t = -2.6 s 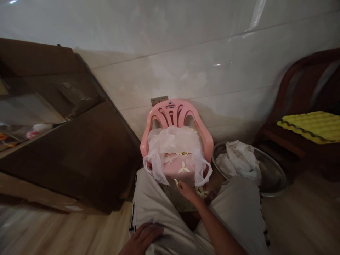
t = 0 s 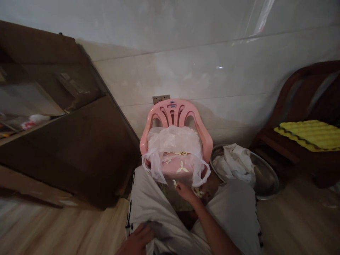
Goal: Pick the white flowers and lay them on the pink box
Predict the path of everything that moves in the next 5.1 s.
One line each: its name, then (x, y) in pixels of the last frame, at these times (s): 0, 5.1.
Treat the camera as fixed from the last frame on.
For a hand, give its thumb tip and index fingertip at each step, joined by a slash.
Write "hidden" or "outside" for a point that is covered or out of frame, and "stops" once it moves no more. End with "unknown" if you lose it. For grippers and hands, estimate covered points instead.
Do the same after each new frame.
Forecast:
left hand: (137, 251)/(155, 244) outside/(152, 249)

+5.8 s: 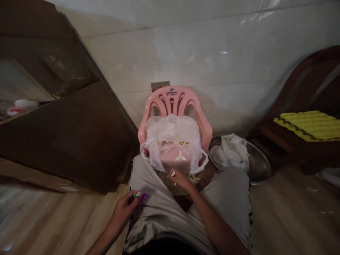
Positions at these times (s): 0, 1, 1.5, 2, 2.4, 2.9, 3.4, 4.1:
left hand: (143, 194)/(141, 201) (170, 171)/(170, 177) (171, 173)/(170, 177) (172, 172)/(171, 175) (170, 172)/(170, 172) (170, 171)/(169, 174) (168, 170)/(170, 172) (168, 170)/(170, 171)
right hand: (168, 177)/(170, 176) (170, 172)/(168, 177) (173, 174)/(170, 177) (174, 173)/(172, 173) (174, 174)/(172, 172) (173, 175)/(170, 173) (173, 171)/(171, 170) (172, 170)/(171, 170)

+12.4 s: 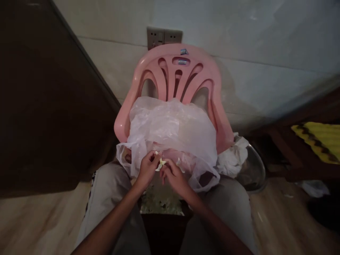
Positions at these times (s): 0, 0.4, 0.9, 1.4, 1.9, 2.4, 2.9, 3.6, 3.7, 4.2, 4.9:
small white flower: (161, 164) (159, 166) (163, 160) (166, 166) (166, 167) (168, 166) (168, 166) stops
left hand: (162, 152)/(159, 160) (161, 160)/(160, 165) (164, 163)/(162, 168) (167, 165)/(165, 173) (166, 164)/(165, 161) (168, 166)/(167, 168) (167, 165)/(166, 168) (167, 167)/(168, 169) (167, 167)/(168, 169) (166, 168)/(169, 166) (166, 167)/(170, 166)
right hand: (163, 166)/(159, 164) (165, 169)/(162, 167) (166, 168)/(163, 170) (168, 165)/(165, 164) (167, 164)/(164, 164) (168, 162)/(168, 168) stops

